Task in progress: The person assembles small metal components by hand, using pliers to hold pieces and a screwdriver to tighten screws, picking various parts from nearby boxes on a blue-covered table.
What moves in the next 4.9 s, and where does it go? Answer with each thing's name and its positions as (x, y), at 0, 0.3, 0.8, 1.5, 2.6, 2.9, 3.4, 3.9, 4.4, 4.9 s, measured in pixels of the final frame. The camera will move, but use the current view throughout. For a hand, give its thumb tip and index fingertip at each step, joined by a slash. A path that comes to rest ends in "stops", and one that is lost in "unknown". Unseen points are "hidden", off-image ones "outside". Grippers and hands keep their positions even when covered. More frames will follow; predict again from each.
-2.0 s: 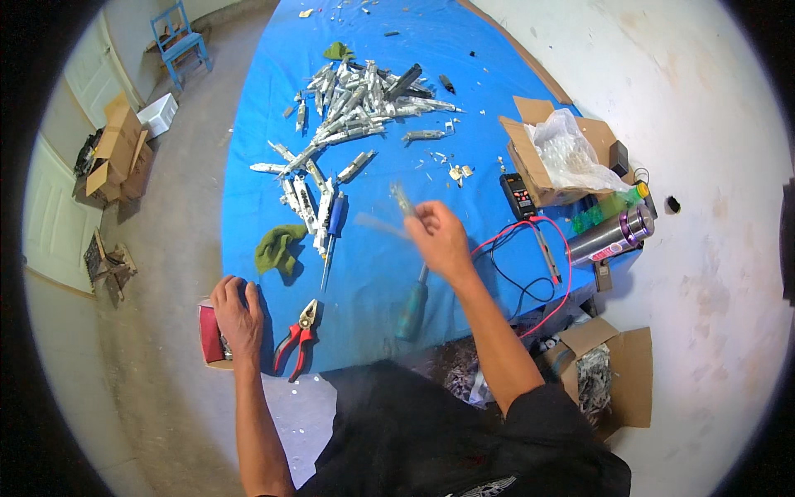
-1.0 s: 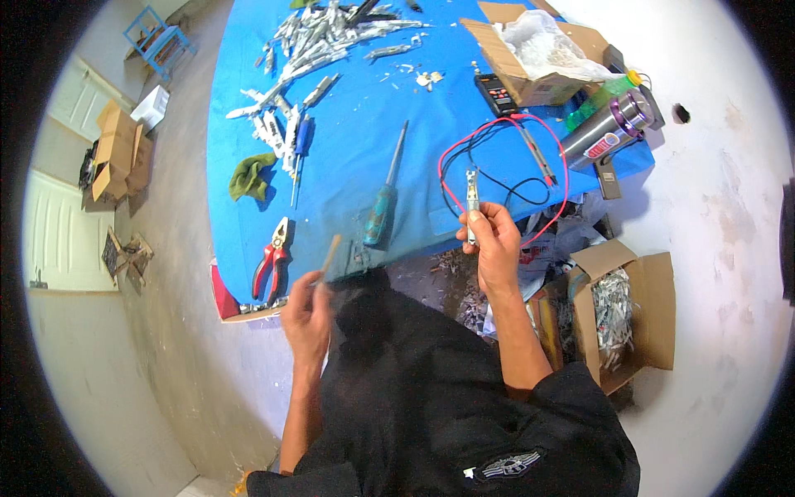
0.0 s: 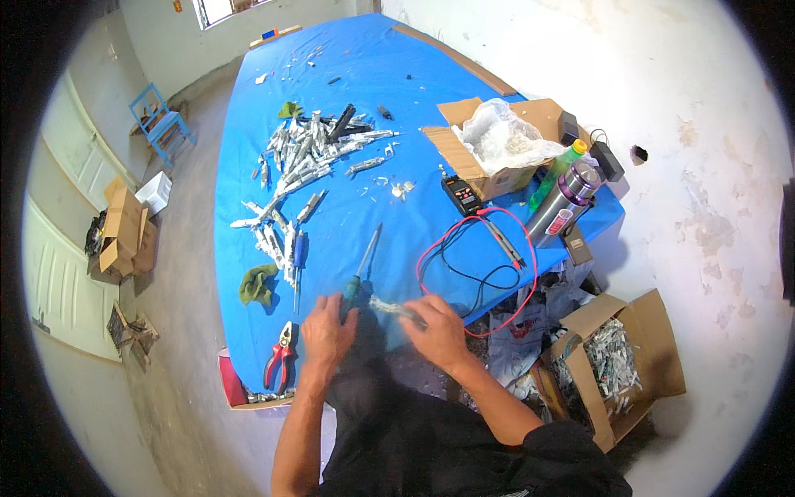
slim silver metal hinge component: (395, 309) (371, 304) (371, 306) (375, 317) (378, 321) (383, 321) (381, 323) (379, 325) stops
teal-handled screwdriver: (356, 278) (347, 252) stops
olive green rag: (258, 285) (258, 285) (265, 283) (379, 314) (372, 301) (382, 307) (387, 308) (362, 311) (383, 315) (374, 305)
left hand: (354, 311)/(340, 297) (345, 283)/(331, 271) (264, 296)/(257, 279) (375, 326)/(375, 316) (366, 311)/(359, 314) (376, 318)/(369, 317) (382, 324)/(375, 323) (357, 320)/(351, 316) (381, 332)/(377, 326) (370, 320)/(365, 316)
right hand: (403, 318)/(409, 305) (379, 312)/(380, 299) (383, 317)/(382, 301) (391, 334)/(395, 322) stops

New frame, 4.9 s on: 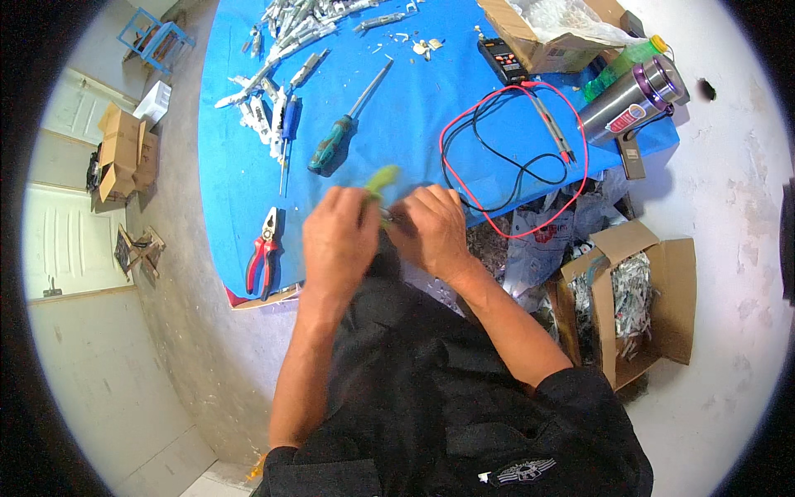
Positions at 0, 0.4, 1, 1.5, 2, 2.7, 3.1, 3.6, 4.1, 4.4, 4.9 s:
slim silver metal hinge component: (385, 217) (382, 217) (380, 217) (379, 222) (371, 218) (366, 220) (378, 225) (373, 224) stops
olive green rag: (379, 185) (364, 190) (385, 206) (370, 205) (388, 210) (389, 208) (371, 204) (355, 198) (352, 202) (351, 199) (307, 206)
left hand: (373, 206)/(366, 200) (355, 204)/(348, 204) (371, 222)/(367, 214) (366, 215)/(356, 214) (380, 226)/(371, 221) (377, 223)/(369, 218) (360, 214)/(355, 210) (347, 209)/(336, 212) (342, 213)/(334, 213) (344, 212)/(340, 210) (303, 204)/(301, 204)

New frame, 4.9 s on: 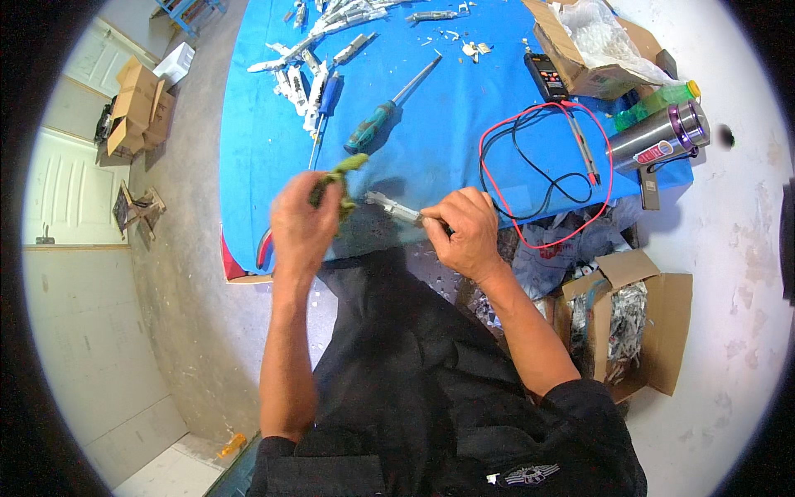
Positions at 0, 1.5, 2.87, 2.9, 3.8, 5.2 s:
slim silver metal hinge component: (400, 210) (401, 209) (393, 213) (395, 214) (397, 228) (428, 250)
teal-handled screwdriver: (390, 104) (390, 104) (385, 107) (384, 108) (327, 309) (352, 331)
olive green rag: (339, 184) (250, 181) stops
left hand: (333, 182)/(330, 182) (293, 247)/(265, 228) (375, 136)/(358, 123) (375, 134)/(360, 124) (310, 345)/(301, 323) (345, 366)/(333, 338)
right hand: (429, 219)/(431, 218) (427, 223)/(429, 213) (416, 228)/(420, 215) (415, 228)/(420, 216) (414, 237)/(419, 215) (431, 232)/(414, 236)

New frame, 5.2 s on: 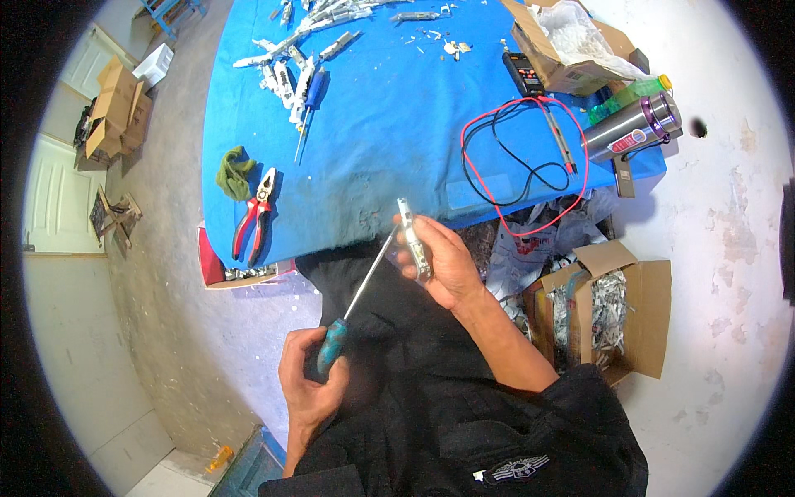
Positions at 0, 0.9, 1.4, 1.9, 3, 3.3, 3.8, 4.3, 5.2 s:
slim silver metal hinge component: (414, 239) (406, 239) (401, 239) (401, 233) (397, 228) stops
teal-handled screwdriver: (342, 322) (330, 309) (322, 299) (321, 293) (318, 278) (314, 275) (311, 278) (321, 274) (312, 278)
left hand: (335, 360)/(322, 332) (309, 349)/(315, 323) (297, 338)/(304, 308) (295, 332)/(304, 299) (291, 317)/(300, 287) (292, 317)/(294, 282) (291, 318)/(286, 283) (296, 314)/(303, 282) (298, 306)/(291, 279)
right hand: (417, 221)/(400, 225) (411, 235)/(406, 235) (408, 237)/(398, 243) (406, 231)/(400, 247) (404, 233)/(397, 253) (405, 231)/(401, 258) stops

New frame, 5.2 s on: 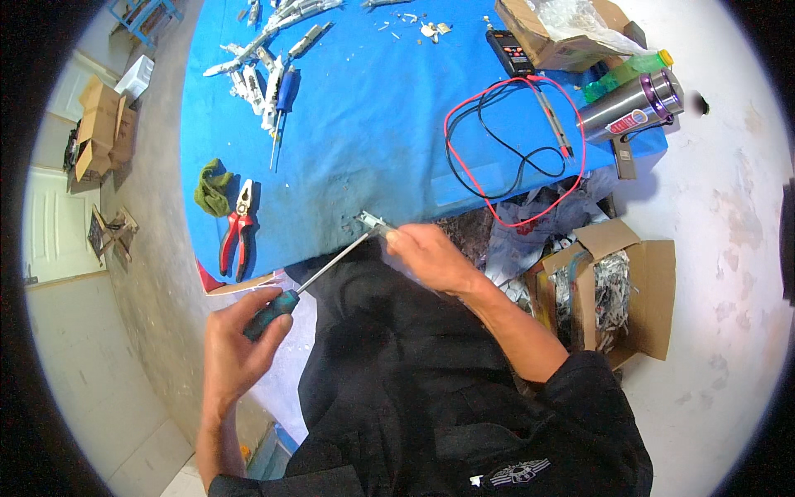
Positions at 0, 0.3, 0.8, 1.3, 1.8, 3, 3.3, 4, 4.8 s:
teal-handled screwdriver: (294, 294) (302, 302) (310, 302) (314, 298) (310, 304) (307, 311) (306, 316) (302, 310) (300, 312)
left hand: (286, 321)/(277, 293) (292, 335)/(284, 307) (294, 331)/(296, 306) (294, 330)/(303, 304) (296, 324)/(297, 300) (298, 337)/(294, 312) (296, 338)/(293, 317) (291, 335)/(290, 308) (288, 334)/(287, 309)
right hand: (389, 236)/(395, 254) (386, 233)/(391, 252) (386, 234)/(392, 252) (381, 236)/(395, 248) (380, 234)/(380, 253) (376, 242)/(391, 248) stops

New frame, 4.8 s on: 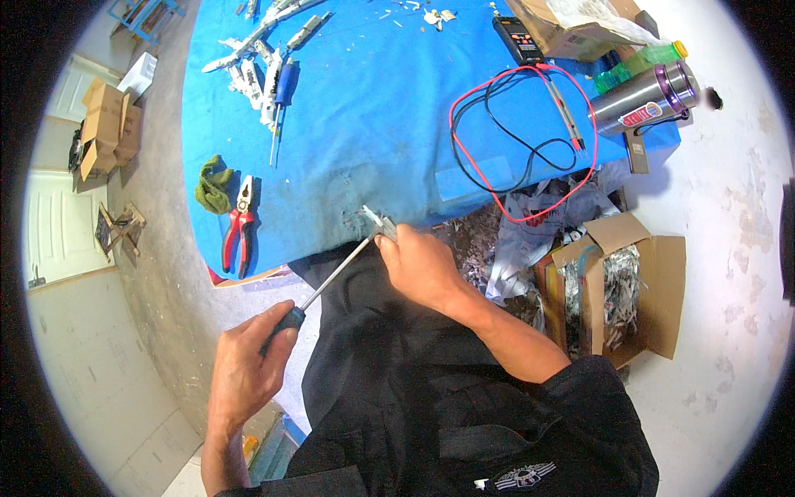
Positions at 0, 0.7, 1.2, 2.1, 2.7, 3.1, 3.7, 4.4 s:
left hand: (289, 333)/(288, 307) (294, 341)/(293, 314) (299, 341)/(296, 315) (301, 337)/(299, 314) (307, 335)/(302, 310) (301, 329)/(304, 320) (303, 331)/(302, 312) (306, 332)/(300, 311)

